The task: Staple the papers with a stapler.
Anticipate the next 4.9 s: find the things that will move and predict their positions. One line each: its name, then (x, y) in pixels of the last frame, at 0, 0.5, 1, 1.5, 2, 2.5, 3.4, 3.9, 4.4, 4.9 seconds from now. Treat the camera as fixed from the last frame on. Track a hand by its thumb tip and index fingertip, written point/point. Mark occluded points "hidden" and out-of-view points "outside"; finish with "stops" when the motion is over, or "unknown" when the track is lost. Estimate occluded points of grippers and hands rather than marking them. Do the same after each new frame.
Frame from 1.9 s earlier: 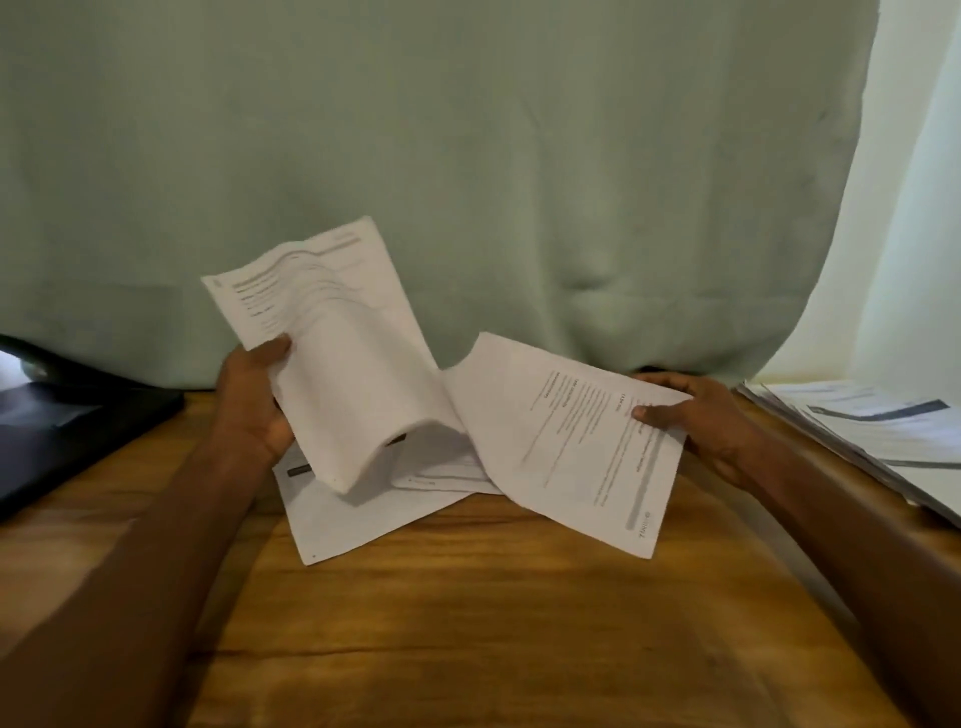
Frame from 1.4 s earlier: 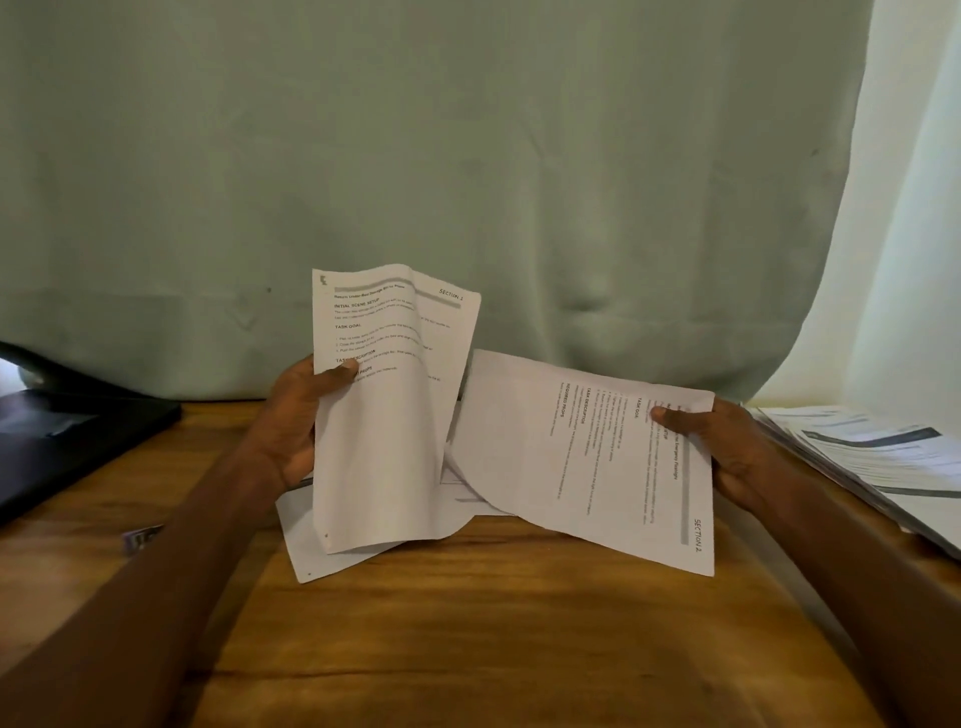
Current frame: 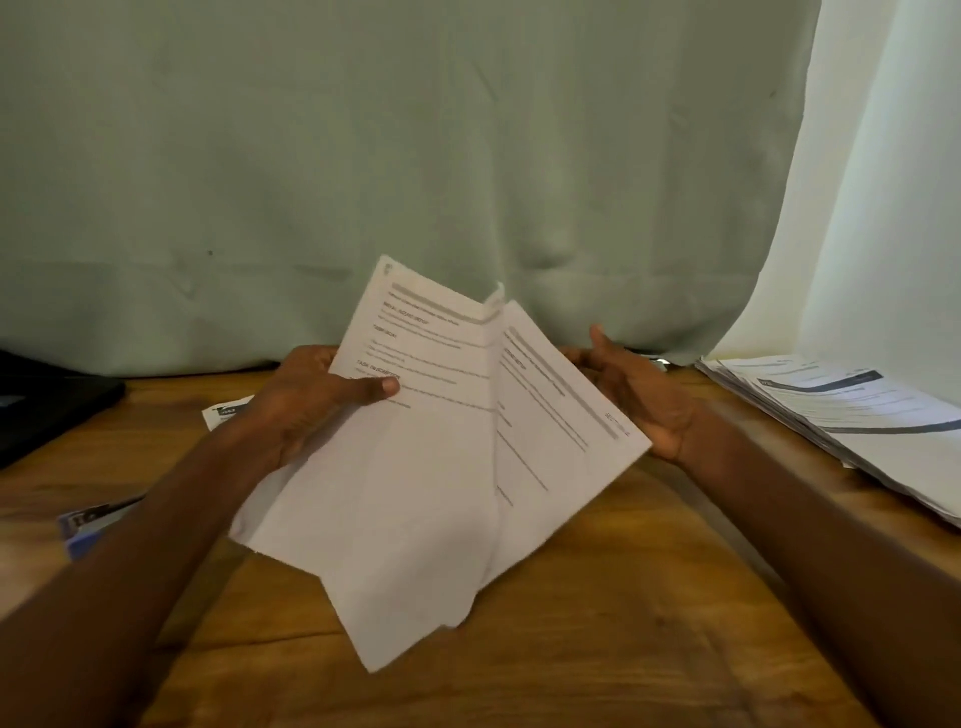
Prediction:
stack of printed papers: (402, 458) (418, 432) (414, 440) (445, 436) (291, 383) (299, 369) (295, 359) (328, 377) (358, 511) (373, 411)
printed sheet with gray header: (553, 435) (542, 414) (554, 444) (552, 429) hidden hidden hidden hidden hidden hidden
printed sheet with gray header: hidden hidden hidden hidden (452, 421) (464, 422) (472, 364) (505, 471) (584, 538) (498, 355)
left hand: (397, 389)/(392, 364) (393, 383)/(385, 358) (378, 389)/(382, 376) (399, 398)/(402, 375) (232, 380)/(235, 362) (242, 361)/(235, 344) (221, 355)/(219, 330) (272, 347)/(282, 325) (389, 424)/(399, 406) (326, 361)/(318, 346)
right hand: (588, 328)/(549, 357) (538, 375)/(533, 356) (550, 394)/(544, 363) (517, 372)/(504, 344) (523, 370)/(512, 360) (515, 425)/(526, 394) (542, 368)/(543, 353) (523, 391)/(521, 376) (504, 406)/(494, 387) (535, 354)/(520, 349)

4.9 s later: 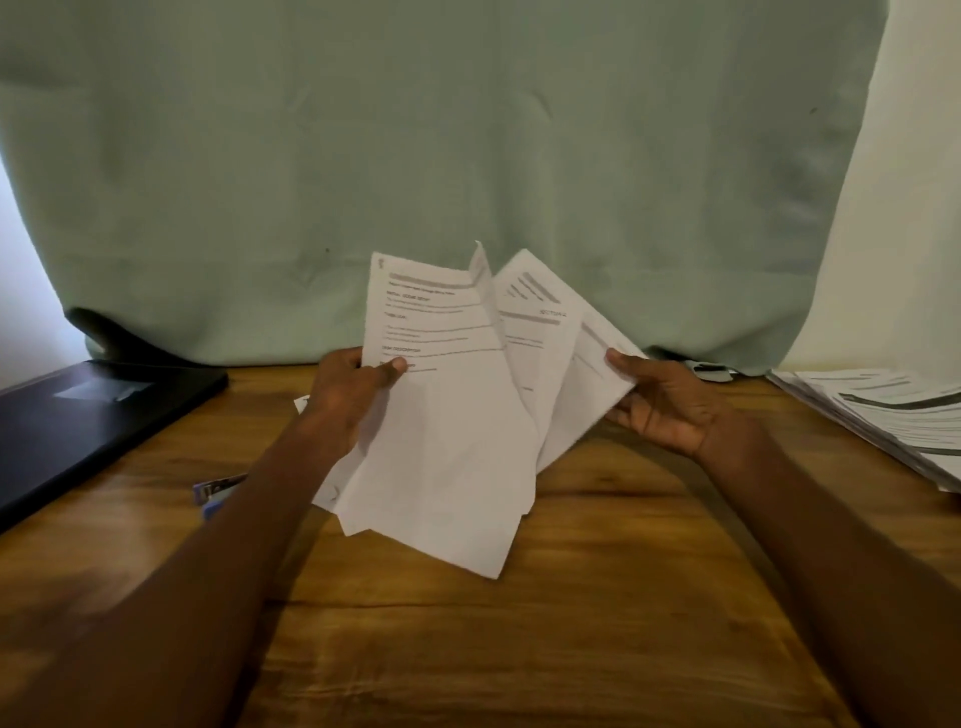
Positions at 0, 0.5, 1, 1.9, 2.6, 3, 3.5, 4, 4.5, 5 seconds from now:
stack of printed papers: (447, 408) (460, 392) (456, 383) (320, 344) (345, 351) (360, 348) (377, 344) (434, 364) (468, 389) (493, 388)
printed sheet with gray header: (578, 360) (581, 343) (574, 394) hidden hidden hidden hidden hidden hidden hidden
printed sheet with black bands: (305, 405) (305, 405) (305, 405) (418, 450) (515, 425) (539, 452) (552, 363) (572, 341) hidden hidden
left hand: (408, 360)/(401, 346) (408, 358)/(402, 343) (393, 352)/(388, 334) (269, 357)/(254, 355) (303, 365)/(283, 359) (317, 365)/(313, 350) (331, 352)/(328, 335) (374, 353)/(369, 329) (406, 372)/(405, 346) (442, 350)/(419, 329)
right hand: (606, 360)/(590, 354) (591, 376)/(585, 356) (588, 373)/(579, 353) (486, 425)/(467, 410) (539, 469)/(550, 418) (598, 434)/(614, 418) (618, 378)/(612, 375) (611, 376)/(604, 369) (561, 401)/(545, 372) (551, 368)/(548, 363)

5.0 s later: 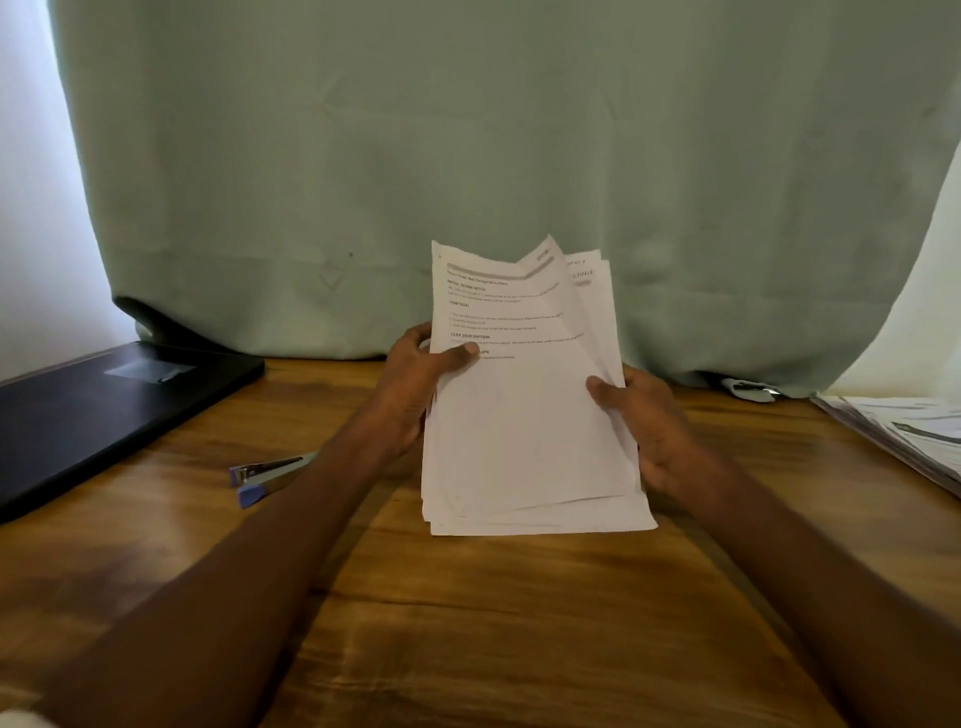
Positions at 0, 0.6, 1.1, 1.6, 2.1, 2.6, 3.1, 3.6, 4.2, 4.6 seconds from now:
stack of printed papers: (526, 393) (542, 329) (545, 314) (557, 322) (548, 328) (576, 326) (572, 324) (567, 343) (545, 443) (545, 463)
left hand: (478, 353)/(455, 330) (466, 343)/(472, 306) (491, 354)/(475, 316) (493, 365)/(486, 330) (491, 353)/(489, 330) (509, 330)/(508, 305) (516, 345)/(512, 335) (512, 378)/(504, 375) (482, 397)/(485, 394) (486, 409)/(497, 404)
right hand: (586, 377)/(583, 371) (609, 331)/(606, 325) (601, 354)/(597, 338) (609, 353)/(596, 342) (629, 319)/(613, 315) (659, 291)/(659, 270) (606, 328)/(613, 313) (591, 361)/(603, 351) (581, 405)/(575, 413) (601, 402)/(588, 406)

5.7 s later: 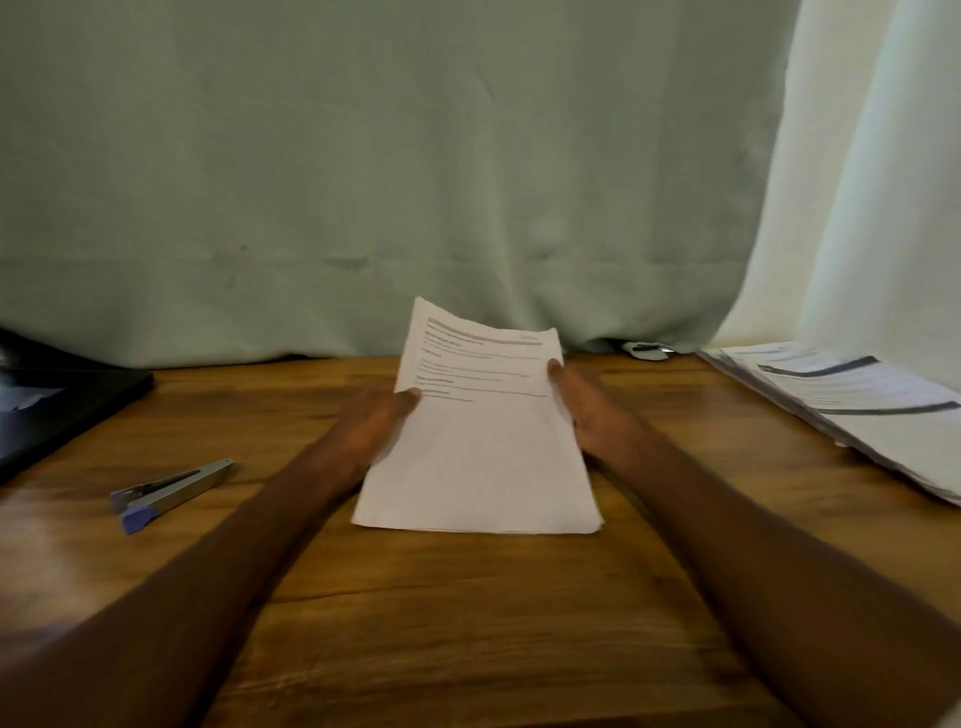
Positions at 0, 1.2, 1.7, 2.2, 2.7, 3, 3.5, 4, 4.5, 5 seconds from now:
stack of printed papers: (480, 428) outside outside outside outside (909, 441) stops
left hand: (417, 394)/(426, 398) (913, 441)/(900, 458) (914, 455)/(864, 416) (903, 461)/(860, 429) (904, 461)/(859, 428) (837, 419)/(839, 398) (503, 446)/(502, 417) (433, 443)/(420, 440) (453, 448)/(423, 443) (304, 456)/(303, 433)
right hand: (547, 368)/(534, 379) outside outside outside outside (946, 390)/(941, 399) (607, 403)/(610, 417) (506, 437)/(514, 439) (517, 431)/(518, 443) (482, 452)/(479, 459)

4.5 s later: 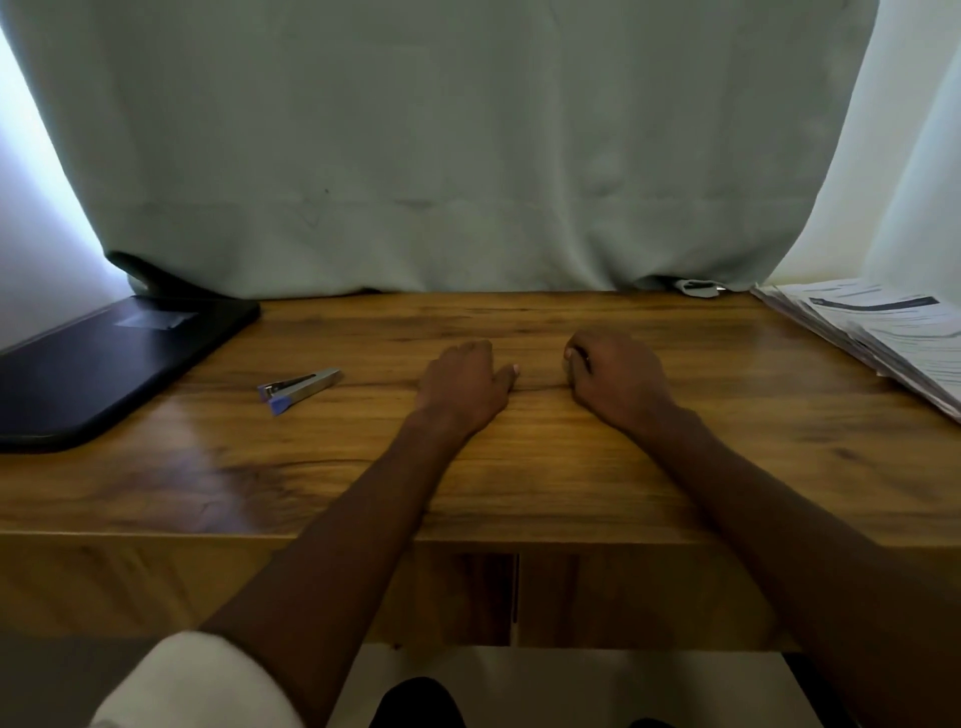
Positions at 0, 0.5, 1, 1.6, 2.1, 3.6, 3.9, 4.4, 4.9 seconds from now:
stack of printed papers: (923, 360) (923, 360) (923, 360) (923, 360) (923, 360) outside outside outside (903, 264)
gray and blue stapler: (297, 390) (297, 390) (304, 388) (674, 364) (786, 389) (808, 407) stops
left hand: (515, 365)/(488, 362) (401, 361)/(398, 344) (255, 397)/(252, 401) (551, 329)/(535, 367) (659, 378)/(646, 397) outside outside outside (843, 289)/(835, 265)
right hand: (571, 350)/(571, 362) (541, 366)/(538, 372) (319, 391)/(299, 372) (698, 374)/(692, 377) (814, 382)/(827, 378) outside outside outside outside

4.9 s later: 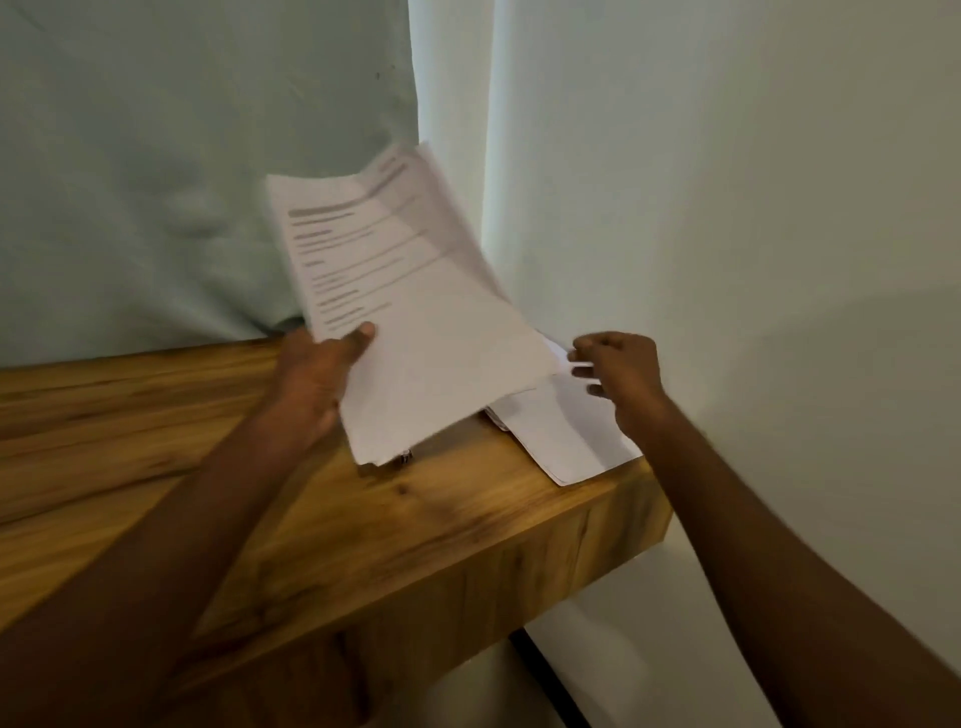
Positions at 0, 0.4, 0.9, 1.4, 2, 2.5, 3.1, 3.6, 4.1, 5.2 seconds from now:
stack of printed papers: (408, 308) (388, 356) (382, 343) (381, 355) (345, 346) outside outside outside (0, 390) outside
printed sheet with black bands: hidden hidden hidden hidden (506, 225) (214, 219) (145, 382) hidden hidden hidden
left hand: (376, 333)/(366, 311) (352, 372)/(344, 333) (352, 384)/(357, 347) (342, 387)/(349, 355) (281, 361)/(284, 334) outside outside outside outside outside
right hand: (579, 347)/(573, 344) (567, 413)/(606, 402) (534, 414)/(577, 405) (552, 414)/(588, 400) (501, 321)/(519, 318) (193, 303)/(218, 305) (108, 395)/(143, 392) (110, 373)/(153, 403) (91, 366)/(96, 349) (57, 279)/(71, 251)

